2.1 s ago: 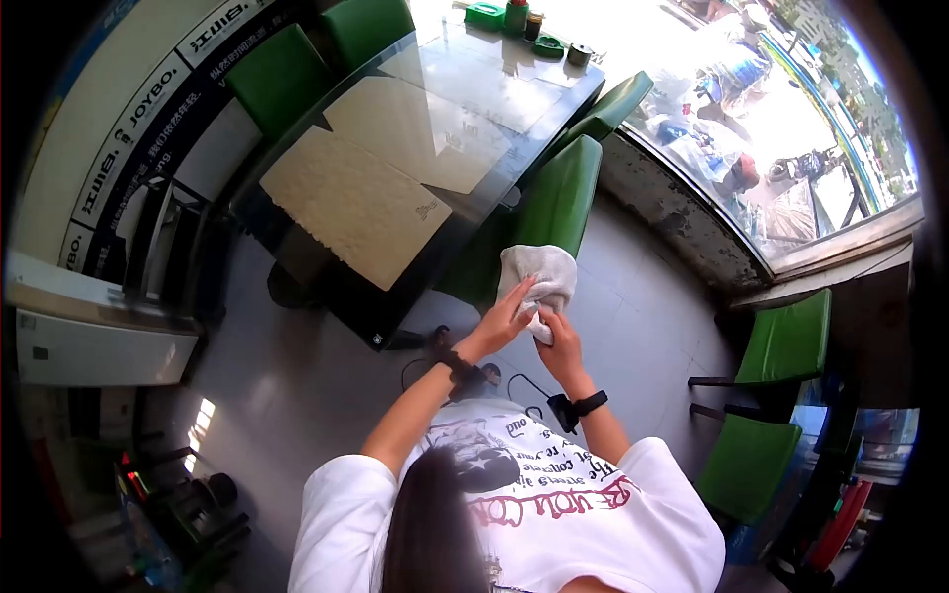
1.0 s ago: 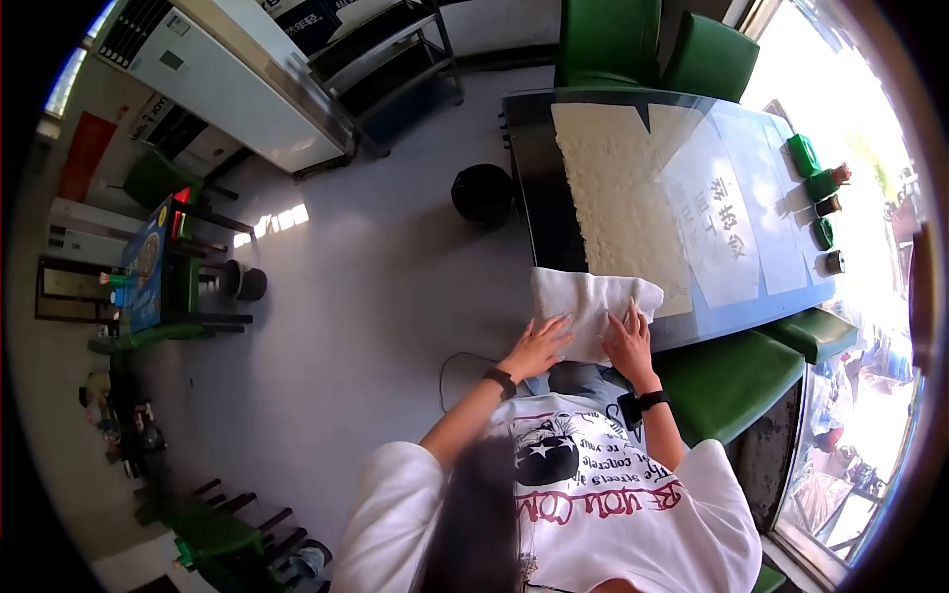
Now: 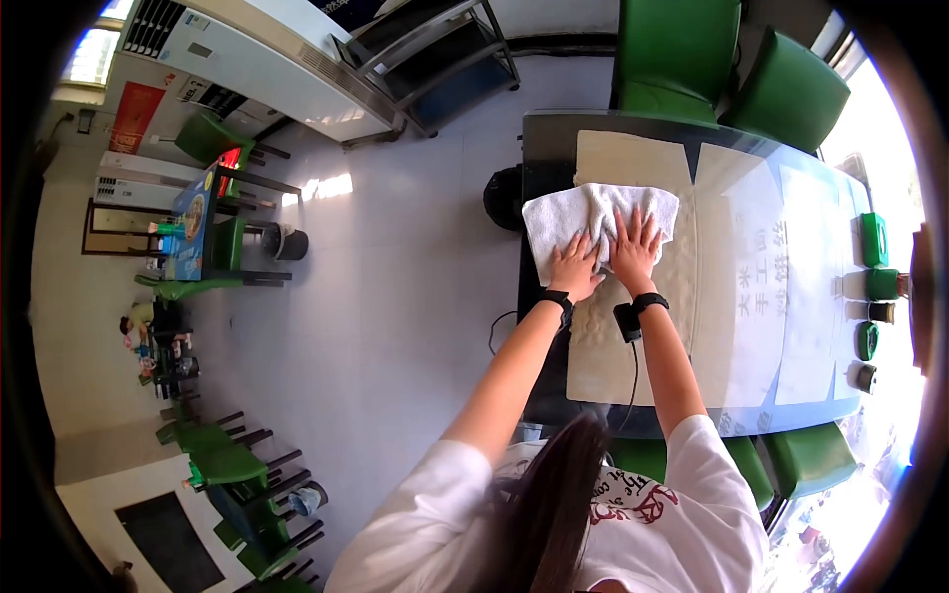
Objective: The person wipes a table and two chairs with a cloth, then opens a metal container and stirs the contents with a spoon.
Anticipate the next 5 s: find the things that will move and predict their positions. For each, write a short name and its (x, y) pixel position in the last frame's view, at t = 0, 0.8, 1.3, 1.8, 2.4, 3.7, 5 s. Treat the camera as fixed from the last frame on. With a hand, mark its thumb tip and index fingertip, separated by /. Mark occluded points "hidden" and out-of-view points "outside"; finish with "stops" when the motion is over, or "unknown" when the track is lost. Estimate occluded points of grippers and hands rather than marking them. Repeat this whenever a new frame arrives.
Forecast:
white cloth: (598, 222) (581, 325) (564, 385) (602, 306) (610, 297) (558, 387) (655, 550)
right hand: (612, 240)/(617, 211) (588, 346)/(605, 322) (563, 412)/(582, 389) (606, 332)/(623, 301) (614, 315)/(629, 286) (561, 425)/(588, 406) (638, 561)/(663, 572)

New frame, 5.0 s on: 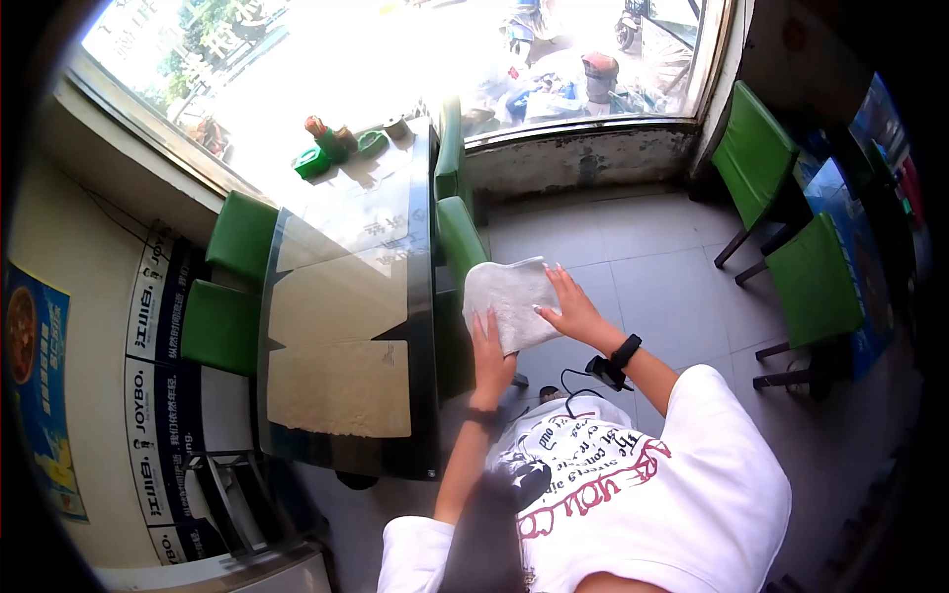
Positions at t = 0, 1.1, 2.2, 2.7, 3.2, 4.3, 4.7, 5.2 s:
white cloth: (513, 301) (469, 267) (471, 269) (485, 313) (481, 294) (467, 243) (471, 258) (473, 271)
left hand: (510, 344)/(493, 309) (489, 310)/(481, 268) (483, 311)/(482, 274) (499, 371)/(497, 332) (507, 346)/(491, 302) (491, 284)/(469, 261) (504, 288)/(472, 267) (532, 320)/(498, 310)
right hand: (539, 309)/(547, 267) (487, 281)/(495, 258) (500, 290)/(497, 269) (507, 339)/(518, 309) (504, 297)/(511, 275) (468, 224)/(465, 220) (478, 234)/(472, 241) (495, 267)/(465, 245)

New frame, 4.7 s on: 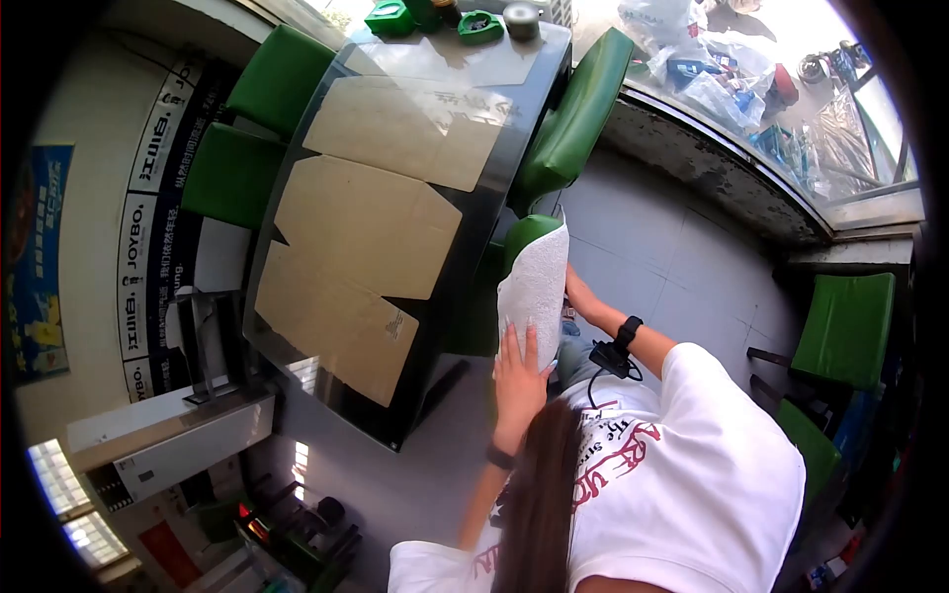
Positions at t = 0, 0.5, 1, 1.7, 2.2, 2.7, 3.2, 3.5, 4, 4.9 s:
white cloth: (534, 294) (524, 346) (519, 380) (536, 293) (550, 309) (559, 323) (536, 282) (519, 272) (539, 310) (509, 313)
left hand: (547, 367)/(527, 326) (551, 416)/(524, 401) (560, 437)/(526, 434) (564, 341)/(518, 343) (569, 315)/(519, 355) (566, 323)/(527, 355) (527, 321)/(514, 334) (515, 317)/(513, 308) (531, 377)/(533, 380) (500, 349)/(491, 360)
right hand: (559, 262)/(548, 251) (551, 350)/(533, 315) (507, 391)/(492, 369) (560, 324)/(522, 320) (551, 333)/(533, 315) (544, 325)/(535, 319) (544, 317)/(524, 305) (516, 280)/(501, 280) (532, 300)/(525, 304) (521, 302)/(504, 304)

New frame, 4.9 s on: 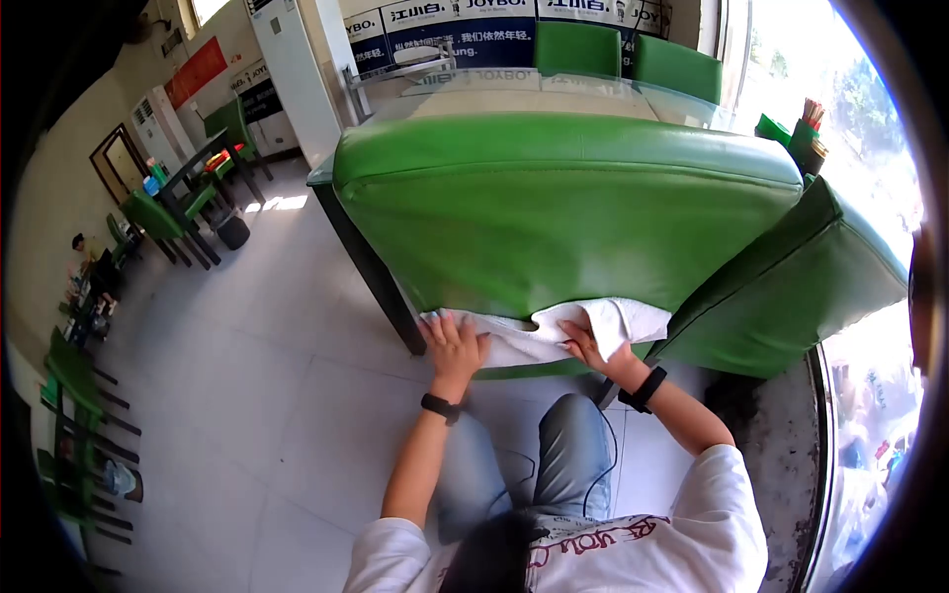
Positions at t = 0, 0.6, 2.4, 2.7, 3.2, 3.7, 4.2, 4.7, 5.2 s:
white cloth: (546, 331) (575, 171) hidden (667, 263) (562, 329) (638, 253) (547, 317) (500, 336) (614, 268)
left hand: (483, 330)/(464, 315) (532, 138)/(479, 73) unknown
right hand: (565, 349)/(555, 322) (642, 164)/(655, 99) unknown

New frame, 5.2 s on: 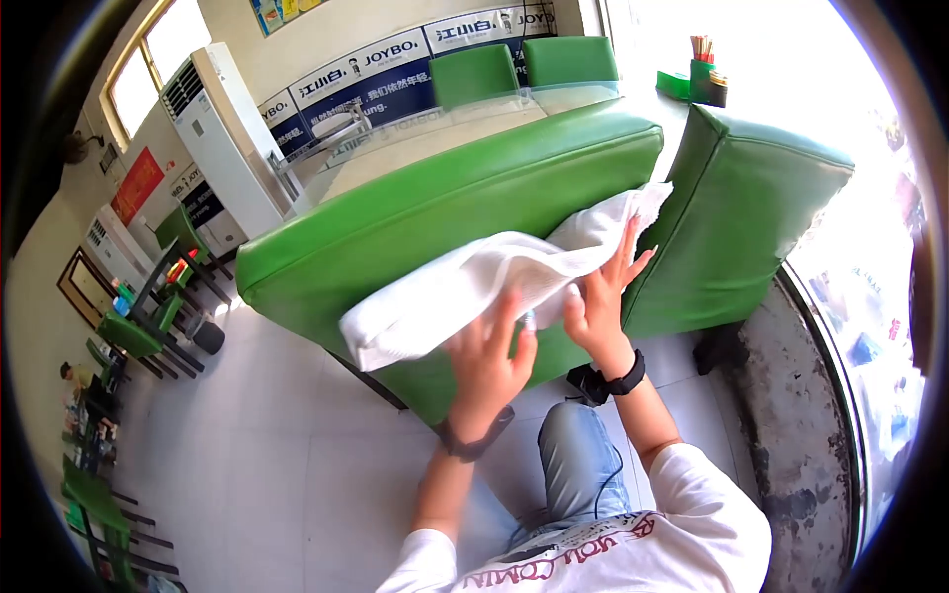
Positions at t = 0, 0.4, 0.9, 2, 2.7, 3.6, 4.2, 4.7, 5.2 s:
white cloth: (504, 277) (573, 354) (479, 210) (462, 206) (365, 217) (481, 159) (487, 170) (490, 153) (537, 135)
left hand: (526, 329)/(504, 286) (567, 396)/(567, 373) (466, 281)/(422, 225) (425, 273)/(408, 206) (285, 224)/(282, 215) (568, 133)/(530, 144) (574, 136)/(524, 132) (580, 139)/(528, 125) (561, 144)/(510, 133)
right hand: (560, 287)/(568, 238) (579, 354)/(581, 328) (573, 241)/(577, 178) (574, 221)/(563, 167) (329, 246)/(415, 198) (568, 80)/(582, 85) (600, 101)/(588, 61) (606, 91)/(599, 101) (590, 95)/(595, 118)

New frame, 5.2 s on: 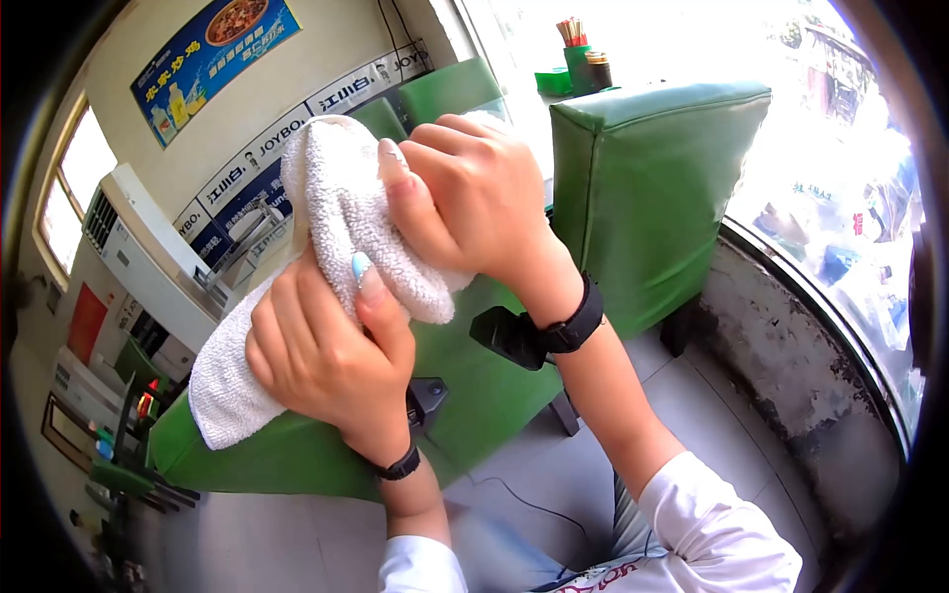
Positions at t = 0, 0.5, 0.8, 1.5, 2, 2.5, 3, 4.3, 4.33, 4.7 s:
white cloth: (341, 252) (375, 242) (371, 240) (383, 219) (394, 201) (654, 102) (628, 109) (623, 119) (619, 124) (635, 311)
left hand: (360, 261)/(316, 259) (339, 269)/(300, 271) (351, 276)/(302, 265) (342, 287)/(299, 280) (330, 289)/(291, 278) (696, 94)/(666, 81) (617, 87)/(578, 99) (667, 179)/(633, 140) (665, 191)/(634, 151) (614, 332)/(614, 319)
right hand: (390, 170)/(417, 188) (388, 206)/(414, 197) (395, 218)/(414, 197) (395, 221)/(402, 187) (435, 199)/(448, 159) (725, 50)/(726, 51) (632, 78)/(654, 98) (687, 147)/(674, 95) (684, 157)/(679, 106) (645, 320)/(646, 291)

